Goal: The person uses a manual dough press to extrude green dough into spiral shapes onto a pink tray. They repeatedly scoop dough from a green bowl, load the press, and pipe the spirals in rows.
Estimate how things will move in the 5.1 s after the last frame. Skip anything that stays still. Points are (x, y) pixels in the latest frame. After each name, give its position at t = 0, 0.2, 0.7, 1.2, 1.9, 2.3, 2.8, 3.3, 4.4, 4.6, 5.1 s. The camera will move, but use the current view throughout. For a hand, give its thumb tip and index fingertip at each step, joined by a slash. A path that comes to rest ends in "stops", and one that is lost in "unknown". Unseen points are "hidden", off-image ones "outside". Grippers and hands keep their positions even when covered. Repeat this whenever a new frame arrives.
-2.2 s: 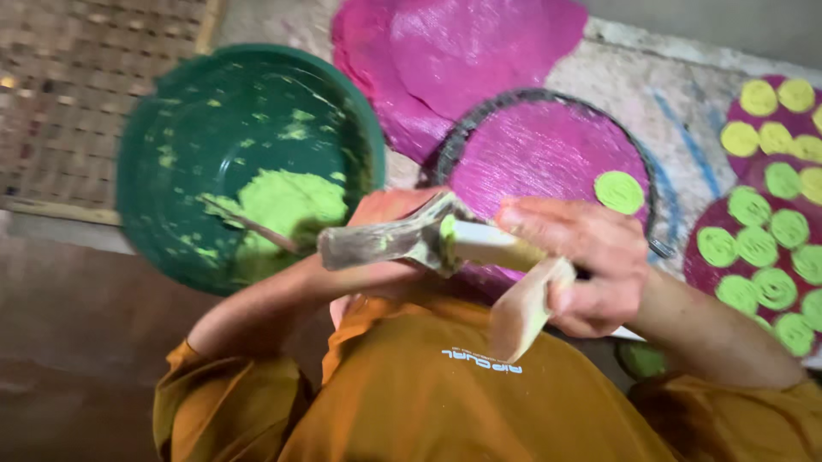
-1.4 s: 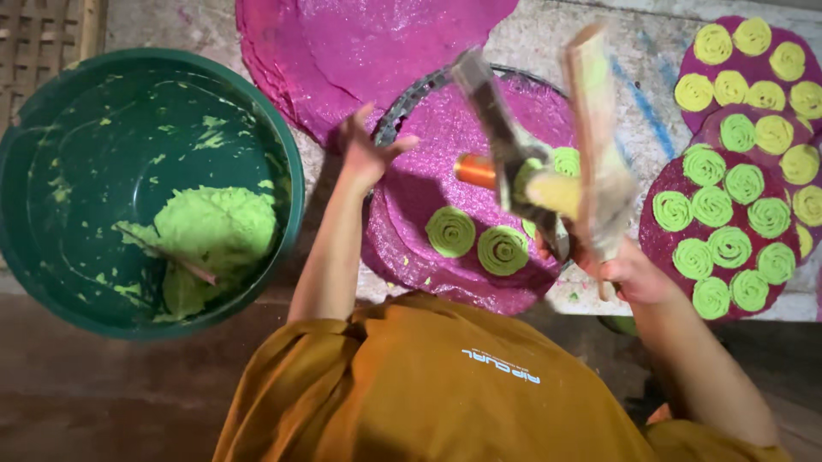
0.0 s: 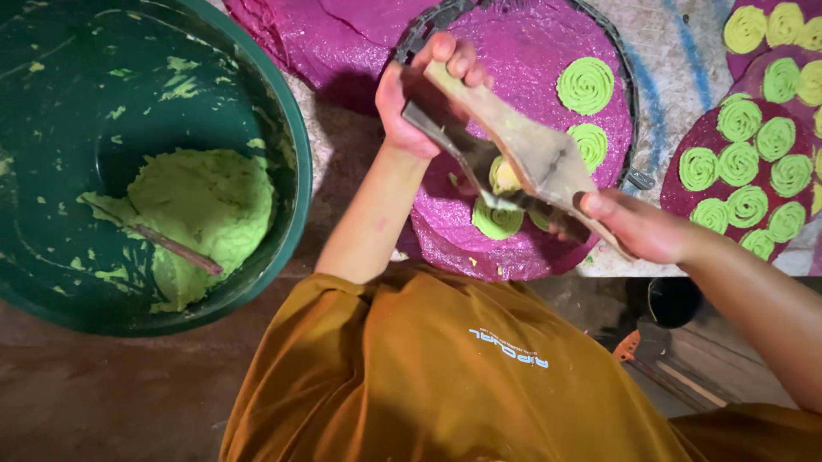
dough press barrel with dark handles: (485, 173) (474, 160) (489, 151) (513, 161) (525, 156) (465, 151) (546, 165) (581, 199) (609, 129) (620, 142) (625, 158)
wooden press plunger: (537, 157) (522, 147) (541, 137) (566, 144) (579, 142) (515, 135) (601, 154) (649, 195) (660, 151) (673, 168) (674, 181)
left hand: (385, 69)/(438, 60) (375, 38)/(422, 40) (396, 16)/(439, 15) (415, 28)/(468, 27) (441, 19)/(489, 19) outside/(418, 7) (474, 11)/(526, 20) (536, 16)/(607, 49) (462, 135)/(465, 127) (489, 144)/(491, 142) (469, 120)/(479, 115)
right hand: (592, 199)/(557, 229) (571, 188)/(553, 217) (587, 184)/(561, 213) (610, 190)/(580, 219) (624, 190)/(589, 224) (564, 184)/(534, 219) (649, 206)/(601, 233) (690, 253)/(614, 265) (665, 201)/(593, 174) (674, 213)/(612, 190) (670, 220)/(609, 205)

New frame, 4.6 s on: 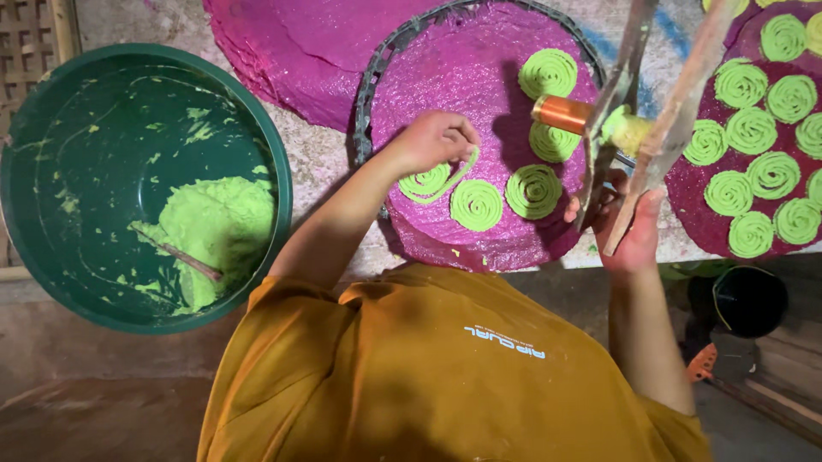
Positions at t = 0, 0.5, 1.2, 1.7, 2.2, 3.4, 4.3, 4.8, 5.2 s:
dough press barrel with dark handles: (601, 124) (609, 139) (592, 140) (590, 142) (587, 142) (622, 134) (505, 144) (501, 137) (523, 109)
wooden press plunger: (661, 141) (665, 154) (646, 154) (642, 156) (638, 155) (679, 153) (540, 127) (537, 121) (565, 87)
left hand: (477, 148)/(480, 146) (456, 129)/(466, 123) (470, 137)/(481, 136) (423, 125)/(437, 121) (430, 136)/(424, 132) (435, 167)/(450, 143) (426, 34)/(450, 47) (411, 24)/(439, 38) outside
right hand: (670, 186)/(605, 173) (668, 194)/(604, 189) (648, 193)/(579, 172) (642, 198)/(576, 177) (639, 197)/(576, 177) (666, 207)/(608, 186) (578, 153)/(579, 192) (582, 150)/(588, 190) (608, 122)/(604, 160)

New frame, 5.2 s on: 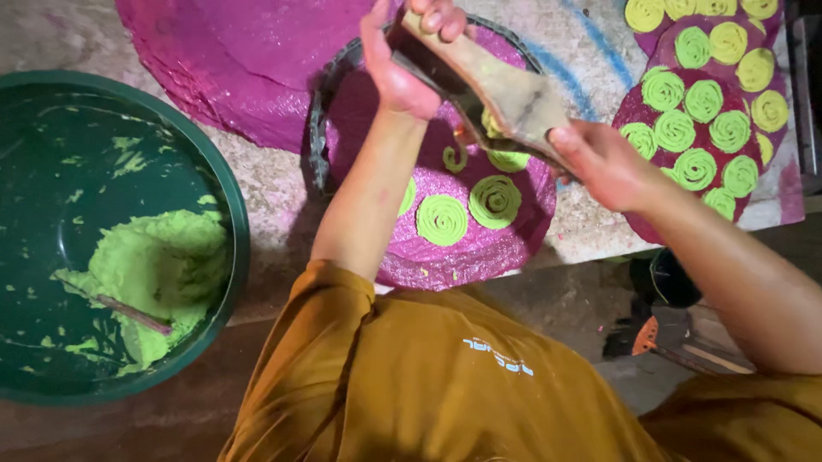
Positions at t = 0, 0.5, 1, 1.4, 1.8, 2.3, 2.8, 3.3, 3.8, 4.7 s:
dough press barrel with dark handles: (478, 122) (488, 132) (544, 83) (514, 125) (467, 138) (449, 137) (454, 132) (476, 125) (495, 139) (515, 134)
wooden press plunger: (516, 100) (525, 117) (588, 73) (563, 110) (496, 121) (478, 120) (485, 114) (510, 105) (526, 117) (545, 118)
left hand: outside/(415, 12) (424, 79)/(455, 97) (426, 150)/(440, 128) (297, 161)/(289, 120) (362, 18)/(399, 46) (336, 18)/(379, 48) (340, 8)/(384, 37) outside/(412, 23) (388, 14)/(428, 41) outside/(457, 29)
right hand: (557, 132)/(555, 166) (564, 144)/(546, 177) (618, 118)/(570, 142) (595, 151)/(556, 193) (530, 137)/(528, 173) (520, 144)/(521, 167) (524, 140)/(529, 170) (544, 131)/(545, 162) (564, 140)/(559, 170) (582, 144)/(576, 177)

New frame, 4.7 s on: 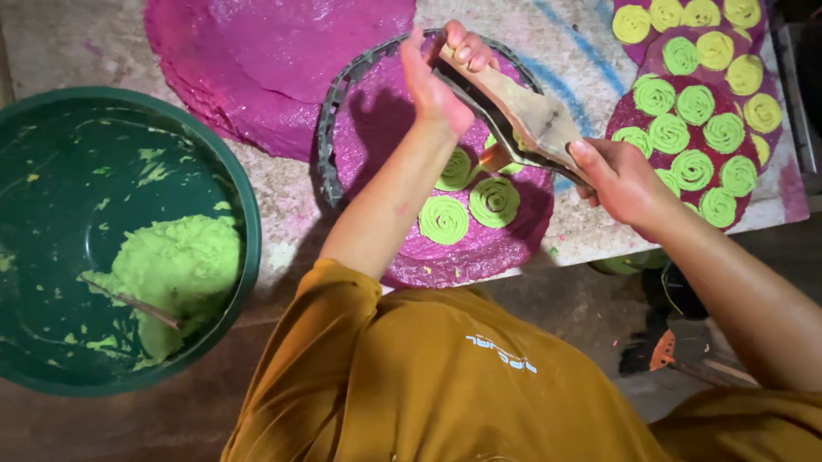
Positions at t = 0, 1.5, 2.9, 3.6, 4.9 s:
dough press barrel with dark handles: (511, 139) (553, 137) (587, 170) (152, 425) (125, 273)
wooden press plunger: (539, 122) (583, 140) (615, 173) (251, 407) (110, 221)
left hand: (417, 18)/(452, 43) (448, 127)/(455, 113) (153, 226)/(126, 236) (251, 378)/(253, 339) (157, 278)/(131, 254)
right hand: (577, 146)/(574, 180) (595, 166)/(558, 185) (611, 212)/(568, 217) (295, 371)/(219, 291) (170, 273)/(135, 247)

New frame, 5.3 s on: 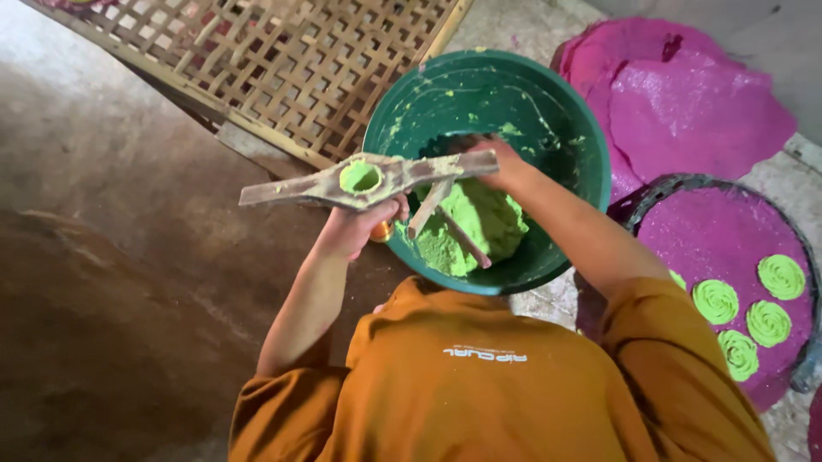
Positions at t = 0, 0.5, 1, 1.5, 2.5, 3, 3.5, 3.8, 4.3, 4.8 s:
dough press barrel with dark handles: (362, 180) (413, 198) (369, 180) (385, 187) (433, 224) (430, 205) (423, 191) (393, 162) (416, 147) (406, 130)
wooden press plunger: (437, 195) (481, 143) (389, 103) (392, 111) (495, 182) (486, 154) (471, 128) (434, 80) (439, 50) (470, 68)
wooden dough spatula: (460, 237) (460, 237) (444, 186) (467, 189) (490, 237) (473, 222) (478, 207) (462, 136) (479, 157) (466, 248)
left hand: (398, 202)/(404, 175) (421, 231)/(437, 204) (404, 179)/(370, 136) (417, 170)/(375, 132) (457, 238)/(457, 185) (454, 217)/(462, 164) (435, 196)/(431, 138) (413, 141)/(393, 100) (438, 144)/(424, 102) (438, 166)/(446, 137)
right hand: (449, 168)/(438, 157) (504, 90)/(499, 84) (466, 200)/(452, 178) (489, 201)/(494, 204) (518, 246)/(508, 228) (492, 233)/(493, 215) (499, 222)/(496, 196) (508, 197)/(491, 144) (491, 198)/(490, 162) (517, 210)/(508, 167)

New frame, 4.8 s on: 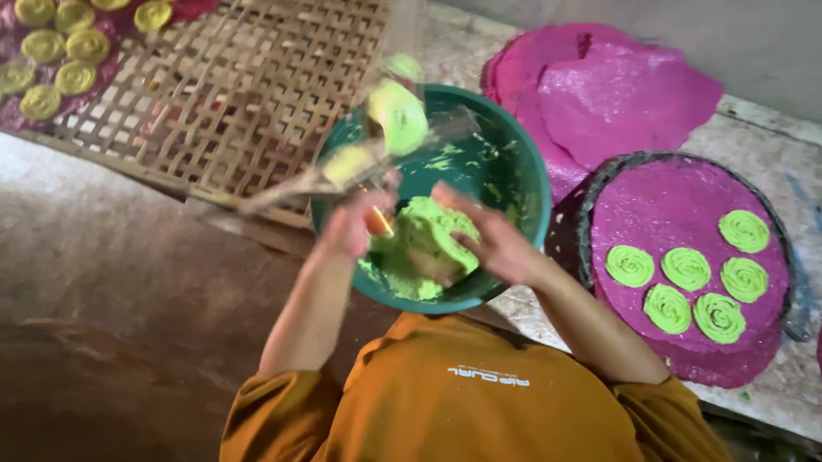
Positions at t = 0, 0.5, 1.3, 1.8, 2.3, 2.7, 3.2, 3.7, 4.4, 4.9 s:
dough press barrel with dark handles: (353, 169) (539, 282) (679, 266) (711, 256) (664, 291) (647, 264) (644, 248) (675, 274) (751, 238) (660, 290)
wooden press plunger: (398, 103) (735, 287) (756, 298) (786, 282) (742, 290) (695, 260) (693, 246) (749, 274) outside (725, 275)
round black tray with pink liner: (686, 259) (686, 259) (686, 259) (648, 251) (673, 252) stops
left hand: (390, 196)/(393, 167) (561, 310)/(571, 284) (649, 250)/(665, 186) (572, 240)/(555, 215) (642, 192)/(716, 163) (607, 184)/(630, 169) (601, 147)/(633, 153) (605, 189)/(631, 195) (517, 262)/(525, 240) (605, 187)/(659, 167)
right hand: (480, 221)/(461, 183) (722, 302)/(707, 245) (777, 383)/(711, 314) (803, 356)/(713, 303) (757, 346)/(694, 337) (730, 304)/(684, 319) (735, 293)/(693, 311) (805, 311)/(736, 332) outside/(749, 273) (753, 306)/(684, 326)

